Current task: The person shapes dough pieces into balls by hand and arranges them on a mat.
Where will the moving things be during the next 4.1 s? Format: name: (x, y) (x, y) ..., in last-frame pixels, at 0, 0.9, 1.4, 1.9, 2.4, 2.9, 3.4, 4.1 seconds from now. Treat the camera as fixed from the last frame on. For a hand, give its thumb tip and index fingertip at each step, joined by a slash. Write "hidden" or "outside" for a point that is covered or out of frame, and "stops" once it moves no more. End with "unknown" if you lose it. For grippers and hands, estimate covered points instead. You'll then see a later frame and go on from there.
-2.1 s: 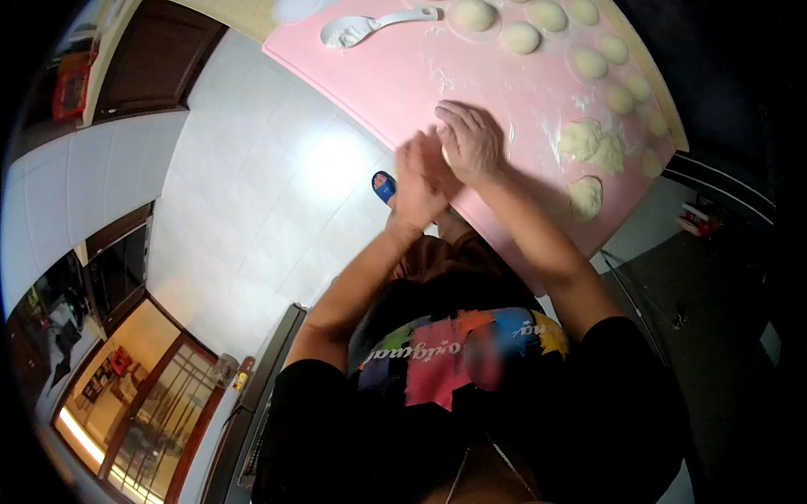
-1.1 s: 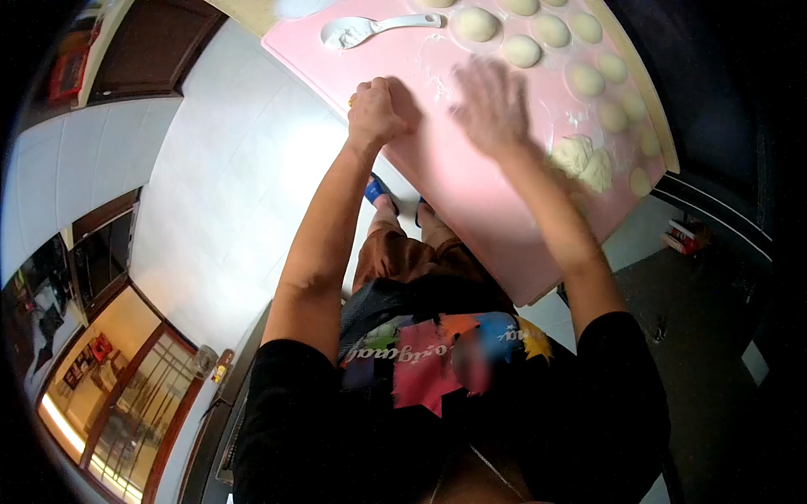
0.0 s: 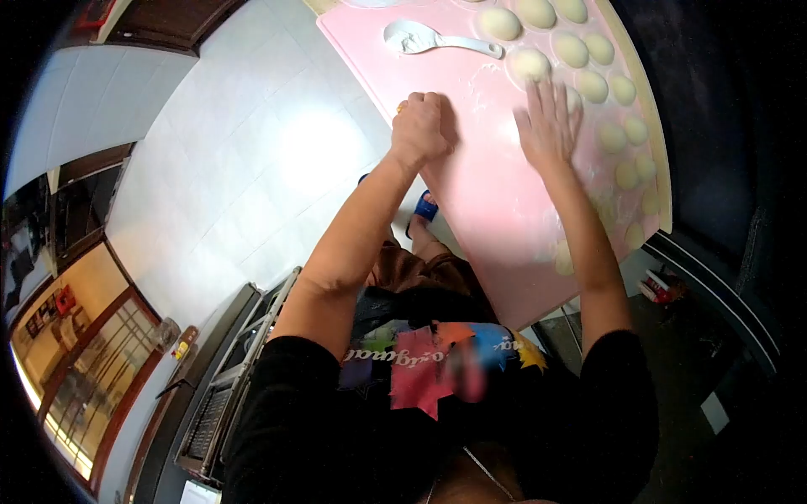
smooth round dough ball: hidden (529, 158) (490, 149) (498, 151) (490, 153) (498, 149) (487, 153) (542, 138)
left hand: (447, 138)/(433, 107) (456, 136)/(439, 97) (446, 136)/(436, 114) (448, 135)/(435, 112) (478, 144)/(460, 103) (493, 158)/(477, 117) (465, 137)/(454, 101) (531, 133)/(526, 104)
right hand: (507, 106)/(527, 76) (511, 163)/(534, 135) (491, 144)/(505, 117) (494, 153)/(504, 126) unknown

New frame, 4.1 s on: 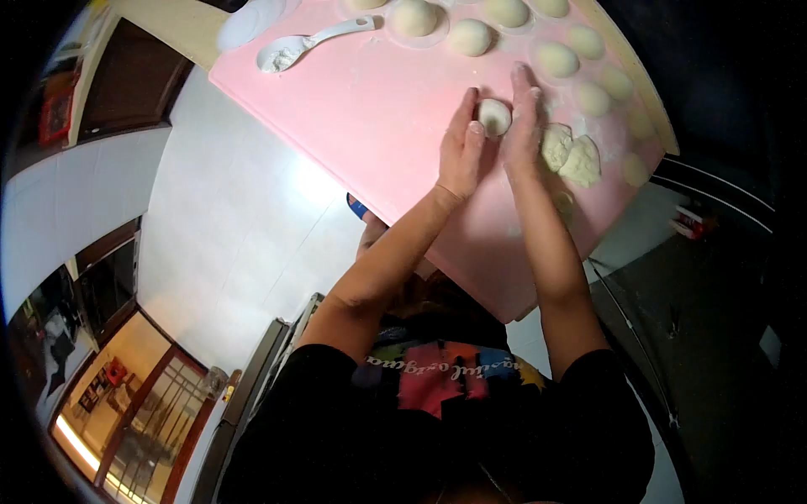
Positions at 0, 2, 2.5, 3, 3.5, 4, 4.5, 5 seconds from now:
smooth round dough ball: (493, 118) (459, 143) (464, 143) (449, 146) (525, 69) (531, 88) stops
large rough dough piece: (554, 146) (554, 146) (554, 146) (554, 146) (554, 146) (504, 185) (432, 169) (444, 165)
left hand: (477, 118)/(468, 89) (465, 147)/(450, 109) (472, 161)/(452, 119) (403, 105)/(402, 96) (417, 104)/(413, 97) (423, 107)/(416, 93) (448, 184)/(430, 141) (451, 172)/(433, 143)
right hand: (538, 91)/(517, 72) (510, 121)/(503, 95) (508, 110)/(507, 88) (443, 168)/(442, 128) (513, 100)/(544, 66) (489, 182)/(498, 162) (437, 134)/(446, 112) (445, 125)/(449, 112)

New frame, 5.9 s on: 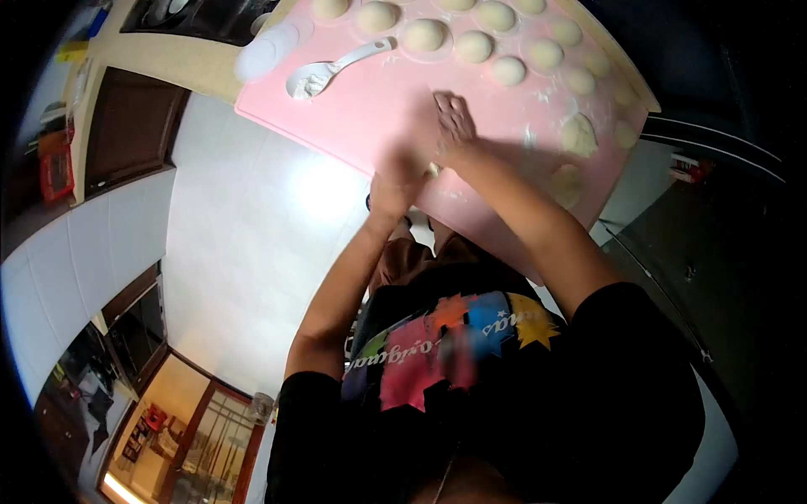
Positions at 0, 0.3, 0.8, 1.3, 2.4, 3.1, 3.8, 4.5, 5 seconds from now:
large rough dough piece: (432, 164) hidden hidden hidden hidden hidden hidden hidden (373, 155)
left hand: (429, 166)/(401, 147) (441, 164)/(410, 138) (435, 157)/(407, 132) (420, 169)/(398, 144) (438, 190)/(416, 168) (438, 192)/(414, 166) (437, 191)/(414, 170) (434, 169)/(404, 153) (389, 166)/(362, 154)
right hand: (410, 124)/(416, 106) (406, 117)/(412, 107) (396, 111)/(397, 96) (394, 115)/(393, 90) (411, 142)/(412, 114) (410, 143)/(411, 118) (407, 145)/(404, 123) (393, 124)/(390, 105) (414, 232)/(406, 201)

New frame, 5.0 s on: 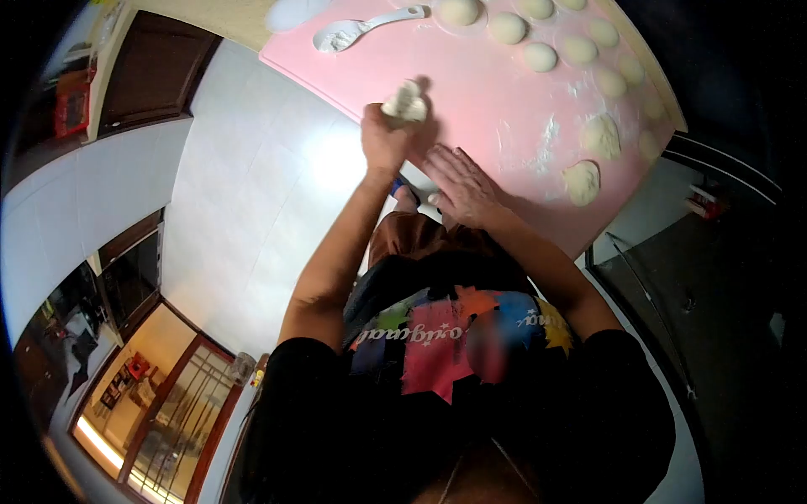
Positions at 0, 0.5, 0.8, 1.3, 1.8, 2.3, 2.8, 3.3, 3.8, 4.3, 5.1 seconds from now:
large rough dough piece: (406, 103) (446, 133) (444, 127) (457, 140) (456, 121) (456, 102) hidden hidden hidden (450, 103) (450, 107)
left hand: (415, 124)/(390, 109) (455, 150)/(435, 121) (449, 140)/(430, 110) (466, 158)/(446, 128) (463, 160)/(446, 130) (455, 123)/(438, 104) (449, 124)/(426, 101) (449, 161)/(431, 138) (453, 158)/(434, 133) (451, 117)/(427, 102) (456, 156)/(439, 129)
right hand: (431, 194)/(427, 161) (443, 99)/(452, 90) (436, 90)/(438, 81) (456, 96)/(462, 81) (448, 97)/(447, 80) (426, 54)/(414, 43) (424, 77)/(421, 51) (433, 115)/(432, 90) (429, 111)/(429, 86) (415, 64)/(410, 44) (439, 92)/(436, 76)

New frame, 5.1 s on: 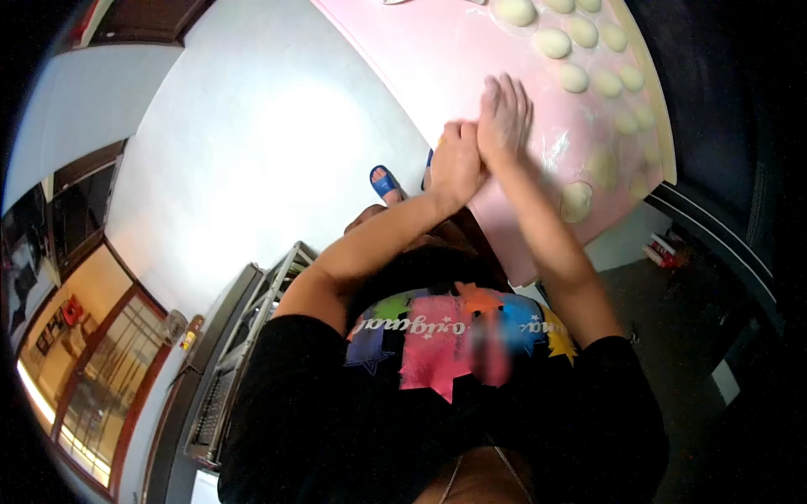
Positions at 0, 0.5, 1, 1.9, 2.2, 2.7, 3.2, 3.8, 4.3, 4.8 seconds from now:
large rough dough piece: (490, 112) (489, 114) (480, 128) (482, 120) (483, 115) (485, 108) (487, 123) (470, 121) (477, 114) (485, 107)
left hand: (480, 161)/(473, 128) (490, 131)/(471, 100) (480, 139)/(466, 108) (482, 121)/(467, 86) (469, 161)/(468, 130) (485, 128)/(468, 100) (480, 125)/(468, 98) (472, 135)/(458, 101) (474, 156)/(464, 122) (487, 128)/(471, 98)
right hand: (487, 94)/(485, 77) (467, 63)/(469, 39) (479, 84)/(489, 58) (468, 69)/(475, 40) (472, 110)/(480, 86) (470, 70)/(474, 43) (477, 72)/(483, 48) (468, 80)/(476, 55) (470, 104)/(477, 81) (464, 70)/(469, 40)

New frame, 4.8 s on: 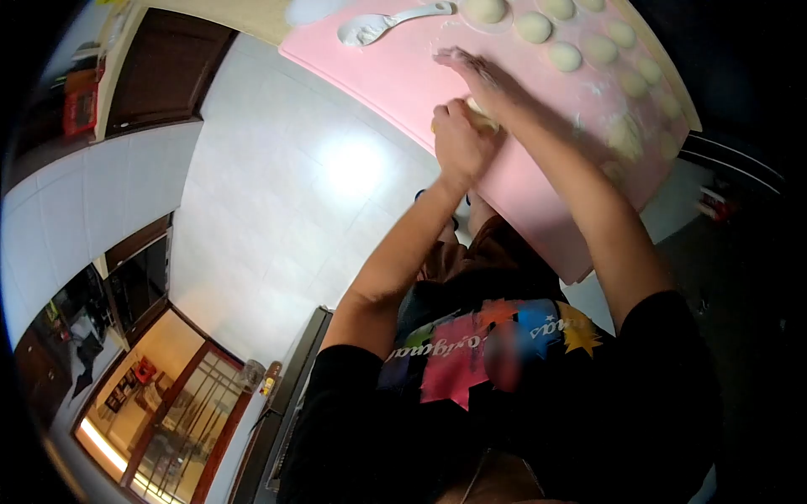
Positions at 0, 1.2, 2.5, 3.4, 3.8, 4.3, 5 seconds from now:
left hand: (490, 133)/(466, 109) (480, 129)/(462, 100) (488, 161)/(469, 125) (486, 132)/(467, 95) (498, 165)/(476, 131) (486, 135)/(463, 105) (488, 134)/(471, 102)
right hand: (450, 84)/(444, 52) (453, 75)/(448, 49) (476, 111)/(478, 87) (464, 76)/(464, 49) (476, 110)/(480, 82) (456, 77)/(452, 50) (463, 78)/(455, 58)

